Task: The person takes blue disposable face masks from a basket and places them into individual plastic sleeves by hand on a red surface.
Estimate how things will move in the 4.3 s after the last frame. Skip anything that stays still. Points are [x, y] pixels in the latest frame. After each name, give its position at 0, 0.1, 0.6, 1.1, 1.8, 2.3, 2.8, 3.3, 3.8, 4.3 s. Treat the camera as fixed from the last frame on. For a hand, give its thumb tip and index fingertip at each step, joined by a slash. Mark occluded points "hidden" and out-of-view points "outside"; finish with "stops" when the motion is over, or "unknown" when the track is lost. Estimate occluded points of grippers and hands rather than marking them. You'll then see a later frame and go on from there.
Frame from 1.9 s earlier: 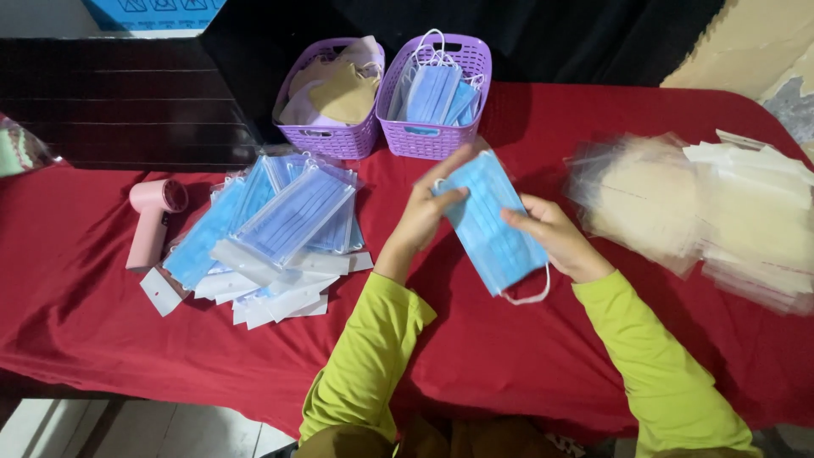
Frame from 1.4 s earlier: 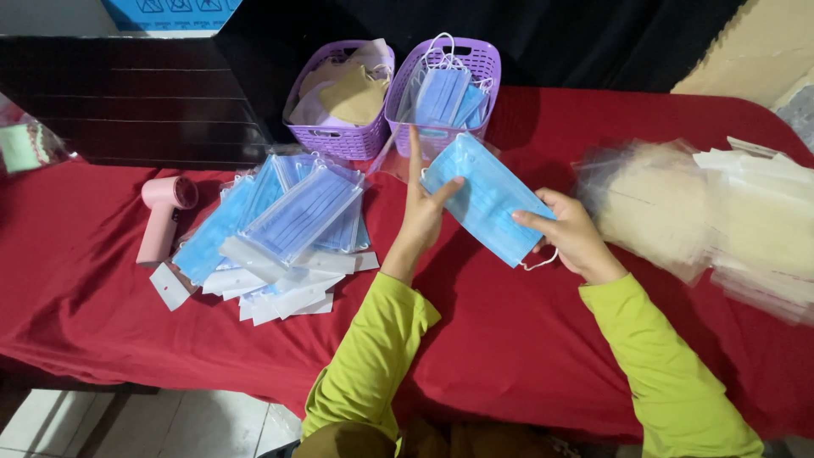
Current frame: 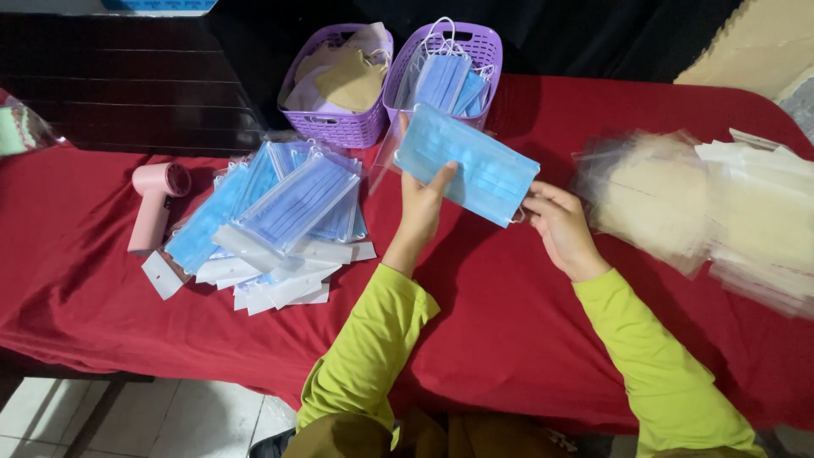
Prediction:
bright blue face mask: [467, 165] [466, 166] [472, 167] [474, 165] [477, 154] [472, 161] [416, 138] [323, 190] stops
clear plastic sleeve with white header: [444, 156] [445, 157] [453, 157] [458, 153] [462, 144] [459, 151] [404, 135] [311, 200] stops
left hand: [457, 159]/[440, 142] [455, 162]/[441, 146] [469, 161]/[450, 134] [484, 181]/[477, 163] [525, 210]/[519, 205] [531, 219]/[525, 218] [485, 177]/[475, 165] [439, 164]/[416, 162] [493, 123]/[490, 89] [488, 91]/[459, 108]
right hand: [522, 198]/[515, 184] [531, 190]/[517, 183] [510, 197]/[508, 197] [508, 197]/[504, 190] [521, 190]/[518, 190] [520, 195]/[522, 204] [530, 197]/[513, 169] [536, 192]/[524, 180] [598, 186]/[624, 170] [589, 181]/[616, 170]

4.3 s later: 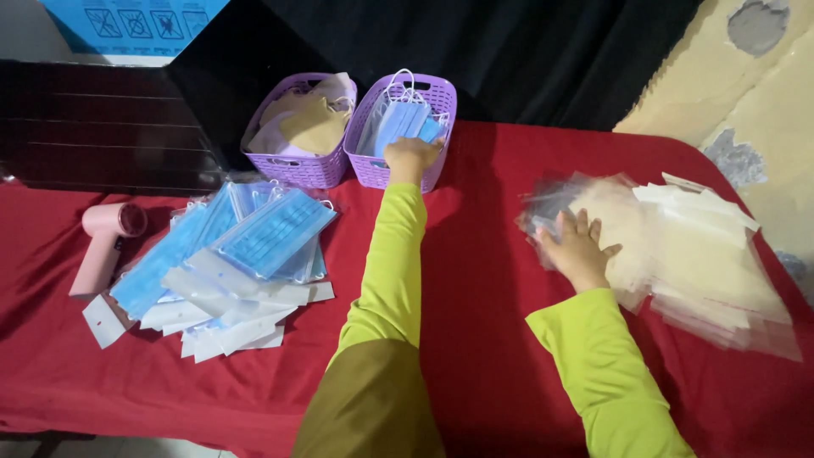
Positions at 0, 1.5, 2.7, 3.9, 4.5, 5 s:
pale lavender-blue face mask: [401, 125] [452, 264] [441, 263] [441, 263] [446, 281] [457, 283]
clear plastic sleeve with white header: hidden hidden [418, 206] [401, 205] [358, 191] [368, 206]
left hand: [445, 138]/[419, 152] [454, 270]/[454, 235] [432, 218]/[425, 207] [411, 207]/[401, 189] [359, 185]/[348, 174] [379, 198]/[364, 177]
right hand: [539, 224]/[564, 213] [694, 266]/[716, 263] [466, 231]/[501, 193] [441, 240]/[448, 215] [428, 260]/[432, 222] [455, 237]/[466, 232]

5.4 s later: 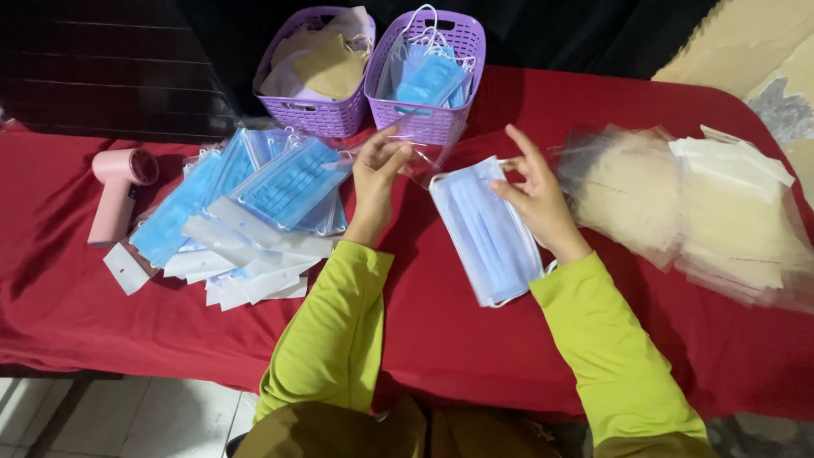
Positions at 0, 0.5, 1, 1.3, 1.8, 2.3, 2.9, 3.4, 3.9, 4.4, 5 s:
pale lavender-blue face mask: [487, 233] [473, 245] [455, 233] [483, 198] [479, 198] [474, 204] [459, 227] [460, 228] [441, 187] [442, 185] [448, 182]
clear plastic sleeve with white header: [404, 146] [407, 145] [396, 139] [408, 142] [412, 142] [413, 152] [412, 155] [416, 165] [403, 151] [412, 152] [421, 152]
left hand: [409, 148]/[395, 126] [411, 148]/[397, 126] [400, 140]/[383, 118] [412, 146]/[397, 121] [416, 147]/[401, 122] [420, 152]/[409, 123] [432, 163]/[434, 134] [448, 178]/[457, 148] [407, 146]/[399, 108] [426, 160]/[391, 100] [442, 167]/[424, 117]
right hand: [491, 185]/[511, 129] [467, 200]/[464, 192] [453, 214]/[455, 205] [489, 174]/[491, 171] [486, 171]/[484, 172] [480, 177]/[477, 179] [457, 196]/[455, 208] [458, 192]/[455, 209] [467, 209]/[467, 205] [471, 210]/[472, 205] [478, 201]/[480, 192]

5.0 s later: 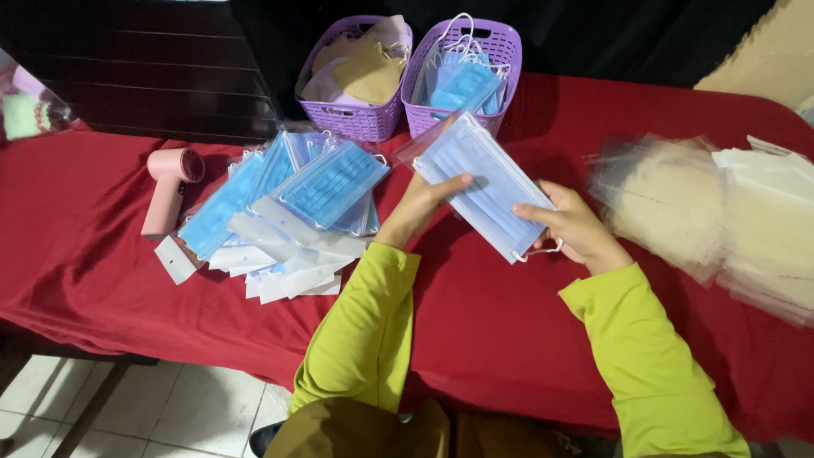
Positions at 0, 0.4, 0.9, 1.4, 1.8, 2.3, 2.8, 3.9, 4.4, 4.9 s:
pale lavender-blue face mask: [483, 187] [465, 164] [460, 155] [448, 153] [462, 157] [465, 159] [459, 154] [464, 156] [471, 153] [468, 151]
clear plastic sleeve with white header: [455, 158] [448, 150] [443, 143] [432, 143] [445, 141] [450, 147] [445, 145] [450, 144] [458, 139] [459, 141]
left hand: [477, 173]/[460, 123] [471, 169]/[452, 144] [491, 181]/[466, 151] [482, 172]/[461, 148] [494, 187]/[472, 158] [499, 189]/[474, 159] [493, 183]/[470, 156] [499, 190]/[480, 164] [515, 206]/[503, 183] [517, 209]/[510, 215]
right hand: [511, 208]/[513, 198] [515, 197]/[516, 194] [506, 195]/[504, 191] [509, 194]/[510, 189] [508, 193]/[513, 187] [510, 193]/[509, 194] [502, 198]/[501, 202] [503, 192]/[495, 187] [504, 196]/[503, 188] [522, 182]/[516, 188]

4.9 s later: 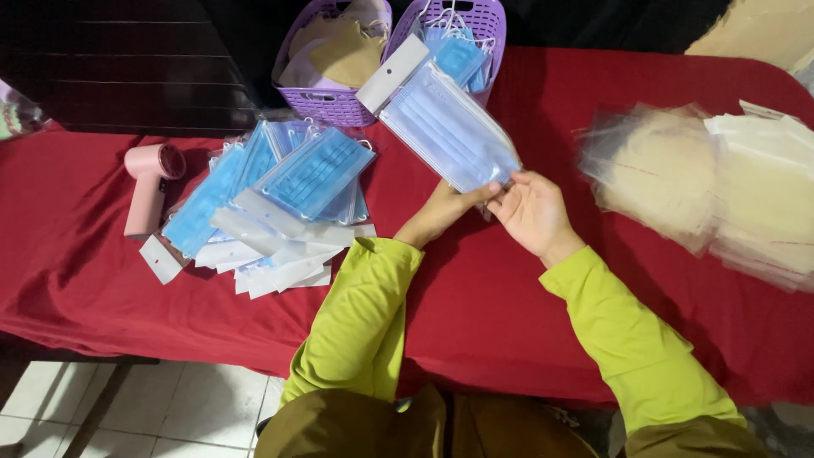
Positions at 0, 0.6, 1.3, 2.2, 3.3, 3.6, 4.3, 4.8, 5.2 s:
pale lavender-blue face mask: [452, 130] [301, 147] [312, 158] stops
clear plastic sleeve with white header: [441, 120] [288, 148] [300, 160] stops
bright blue face mask: [458, 61] [458, 61] [458, 61] [458, 61] [457, 53] outside [489, 177] [483, 180] [483, 180]
clear plastic sleeve with white header: hidden hidden hidden hidden hidden hidden hidden [722, 106] [448, 145]
left hand: [505, 188]/[498, 194] [366, 127]/[374, 132] [480, 167]/[475, 155] [444, 85]/[435, 84] [436, 83]/[429, 76] [447, 41]/outside [486, 205]/[491, 180] [486, 205]/[491, 180] [476, 171]/[444, 127]
right hand: [508, 160]/[503, 166] [509, 170]/[496, 162] [538, 168]/[564, 139] [508, 179]/[522, 156] [511, 180]/[523, 156] [512, 180]/[527, 154] [722, 167]/[770, 157] [687, 143]/[734, 117] [487, 183]/[484, 141]

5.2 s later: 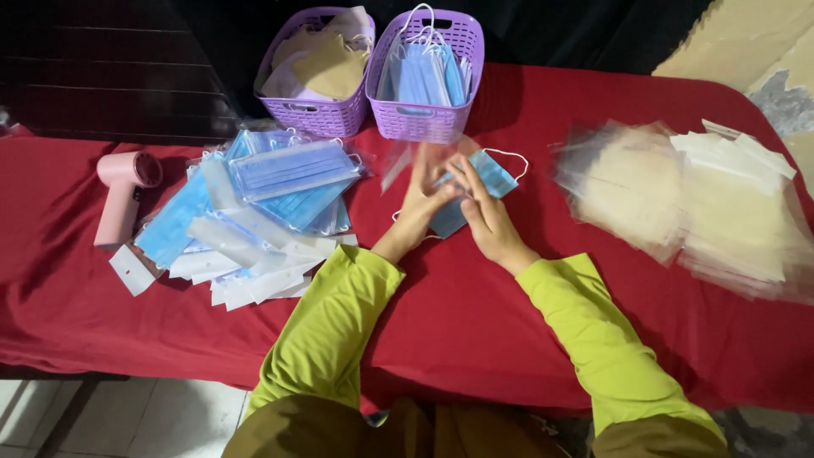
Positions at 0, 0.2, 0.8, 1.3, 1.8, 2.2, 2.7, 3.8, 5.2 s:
bright blue face mask: [464, 192] [464, 192] [461, 192] [462, 190] [522, 152] [510, 221] [483, 220] [467, 229] [455, 189]
clear plastic sleeve with white header: [429, 159] [408, 168] [404, 160] [405, 158] [410, 159] [412, 156] [414, 160] [422, 153] [427, 153]
left hand: [457, 184]/[425, 141] [441, 179]/[400, 142] [439, 171]/[409, 132] [434, 169]/[401, 130] [429, 165]/[395, 130] [426, 162]/[393, 127] [435, 167]/[403, 130] [451, 183]/[422, 128] [451, 181]/[410, 125]
right hand: [467, 196]/[463, 156] [464, 193]/[479, 152] [457, 200]/[468, 182] [489, 191]/[516, 185] [562, 141]/[573, 129] [506, 168]/[519, 138] [505, 171]/[521, 149] [464, 183]/[458, 188] [461, 200]/[466, 192]

